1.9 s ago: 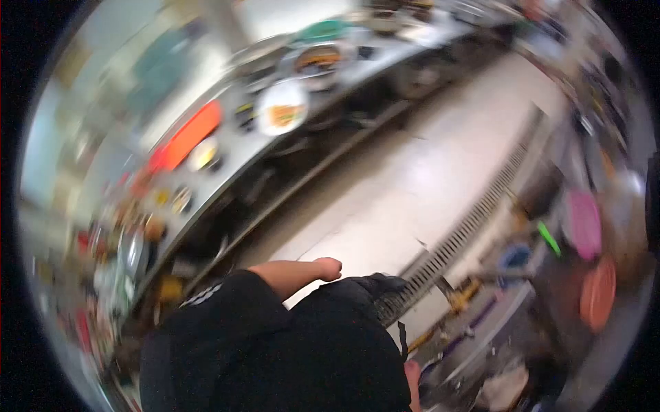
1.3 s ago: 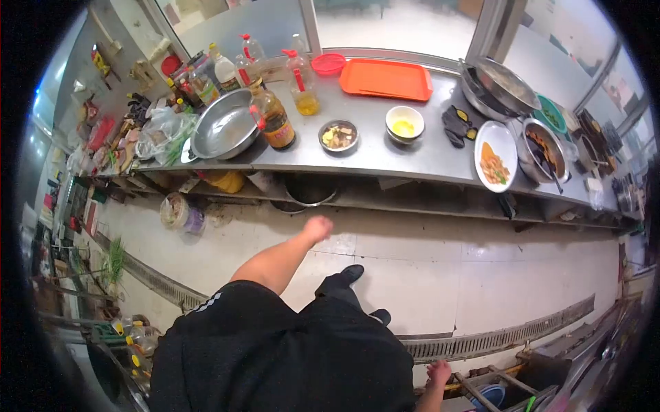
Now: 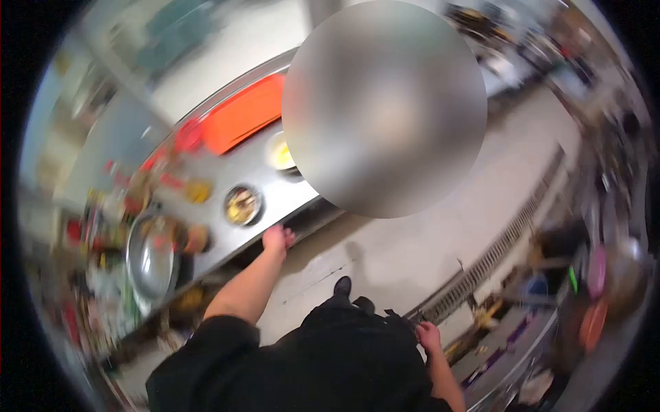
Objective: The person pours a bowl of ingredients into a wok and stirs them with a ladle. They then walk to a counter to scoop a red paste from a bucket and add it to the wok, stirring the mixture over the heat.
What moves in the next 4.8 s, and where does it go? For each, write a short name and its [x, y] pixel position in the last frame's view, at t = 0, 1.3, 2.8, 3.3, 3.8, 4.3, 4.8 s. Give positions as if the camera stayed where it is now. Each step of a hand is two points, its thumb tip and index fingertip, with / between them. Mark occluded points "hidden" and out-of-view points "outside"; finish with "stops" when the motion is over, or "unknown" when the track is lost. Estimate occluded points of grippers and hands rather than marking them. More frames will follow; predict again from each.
left hand: [281, 228]/[284, 229] [491, 281]/[488, 275] [498, 297]/[495, 293] [500, 291]/[498, 288] [492, 290]/[491, 288] [490, 290]/[489, 287] [504, 298]/[500, 296]
right hand: [417, 328]/[417, 327] [532, 411]/outside outside outside stops

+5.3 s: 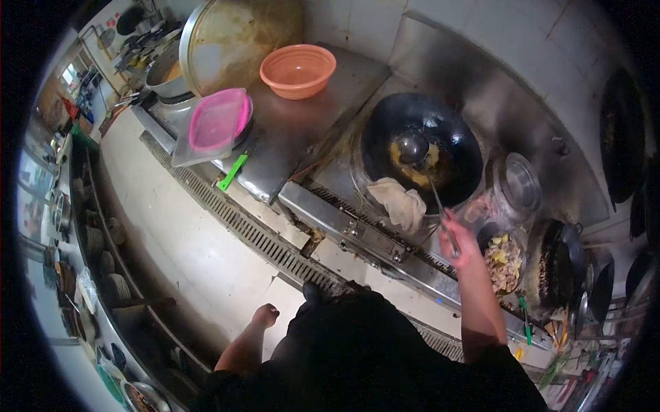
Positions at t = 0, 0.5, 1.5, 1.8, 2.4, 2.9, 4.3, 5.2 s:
long-handled metal ladle: [432, 185] [444, 193] [436, 195] [432, 182] [446, 179] [433, 189] [436, 182] [442, 193]

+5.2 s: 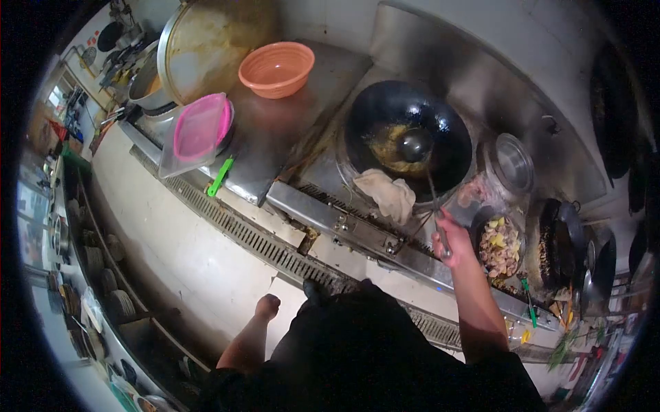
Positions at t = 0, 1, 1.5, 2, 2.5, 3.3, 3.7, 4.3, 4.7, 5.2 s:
long-handled metal ladle: [430, 182] [419, 175] [436, 175] [421, 169] [427, 181] [434, 170] [427, 167] [436, 181] [439, 177] [442, 184]
right hand: [438, 216]/[439, 205] [437, 215]/[436, 203] [439, 214]/[442, 203] [435, 207]/[436, 196] [439, 217]/[439, 206] [437, 208]/[439, 197] [437, 206]/[439, 195] [444, 215]/[444, 204] [443, 242]/[451, 221] [436, 260]/[448, 241]

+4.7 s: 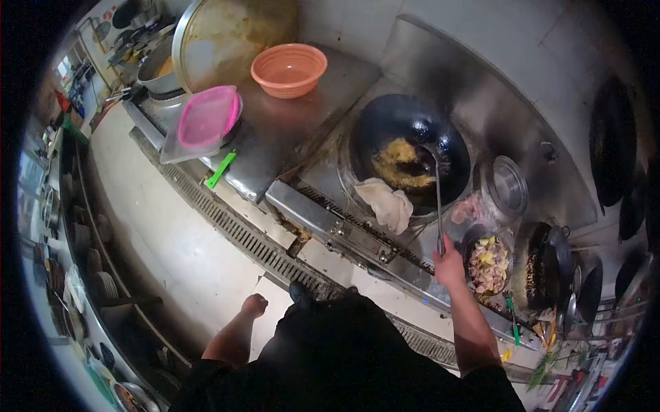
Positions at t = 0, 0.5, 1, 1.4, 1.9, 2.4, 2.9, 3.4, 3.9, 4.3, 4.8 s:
long-handled metal ladle: [438, 192] [439, 199] [441, 199] [440, 197] [441, 198] [441, 198] [437, 204] [434, 191] [430, 179] [426, 176] [418, 189]
right hand: [436, 254]/[446, 235] [427, 271]/[441, 254] [424, 268]/[434, 257] [422, 268]/[433, 260] [423, 267]/[432, 261] [423, 267]/[432, 260] [428, 265]/[439, 243] [429, 227]/[437, 211] [428, 212]/[434, 201] [425, 211]/[432, 200] [430, 223]/[432, 211]

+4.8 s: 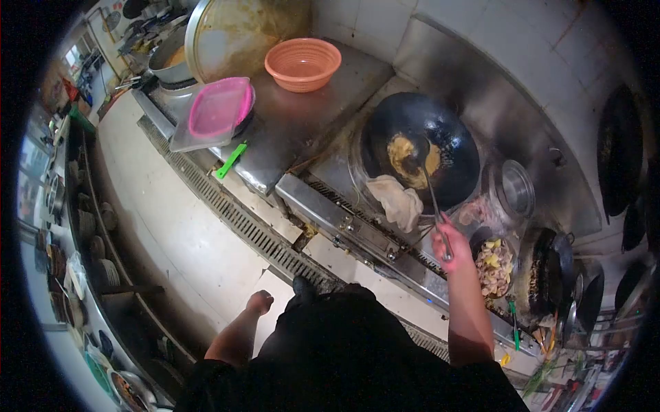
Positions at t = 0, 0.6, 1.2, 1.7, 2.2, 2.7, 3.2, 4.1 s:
long-handled metal ladle: [430, 187] [435, 180] [443, 194] [433, 191] [468, 195] [482, 227] [494, 236] [546, 199]
perforated metal strainer with handle: [494, 269] [494, 269] [494, 269] [494, 269] [494, 269] [499, 271] [499, 273] [512, 264]
left hand: [271, 302]/[268, 300] [270, 300]/[268, 302] [267, 302]/[265, 302] [260, 300]/[258, 299] [354, 309]/[357, 302] [471, 316]/[469, 311] stops
right hand: [440, 222]/[443, 210] [437, 215]/[442, 204] [437, 223]/[440, 215] [438, 224]/[440, 215] [470, 259]/[478, 235] [479, 294]/[484, 270] [487, 294]/[486, 271] [543, 264]/[542, 246]

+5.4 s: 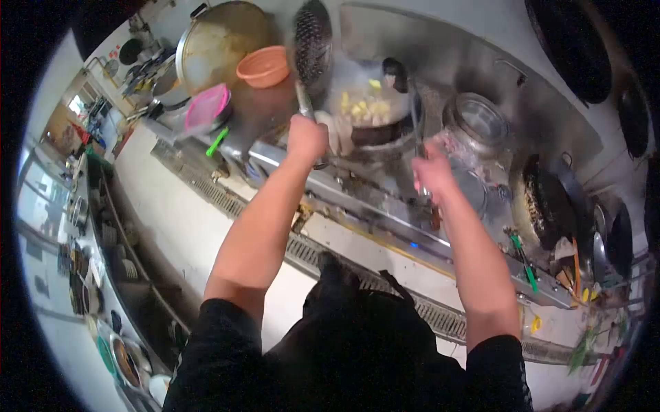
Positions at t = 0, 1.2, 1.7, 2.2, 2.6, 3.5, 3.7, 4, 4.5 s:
long-handled metal ladle: [414, 115] [528, 251] [486, 225] [457, 137] [402, 93] [369, 111] [350, 110] [352, 94] [347, 103]
perforated metal strainer with handle: [311, 51] [456, 198] [453, 177] [470, 192] [476, 198] stops
left hand: [321, 127]/[309, 125] [480, 258]/[477, 258] [449, 237]/[447, 238] [455, 225]/[453, 225] [386, 261]/[386, 258] [246, 320]/[248, 319] [253, 342]/[254, 342] [259, 352]/[259, 353] [262, 329]/[264, 330]
right hand: [415, 164]/[422, 150] [531, 300]/[524, 288] [497, 284]/[484, 264] [467, 211]/[458, 195] [416, 139]/[420, 130] [373, 132]/[376, 134] [360, 111]/[362, 114] [368, 134]/[371, 138] [370, 127]/[375, 128]

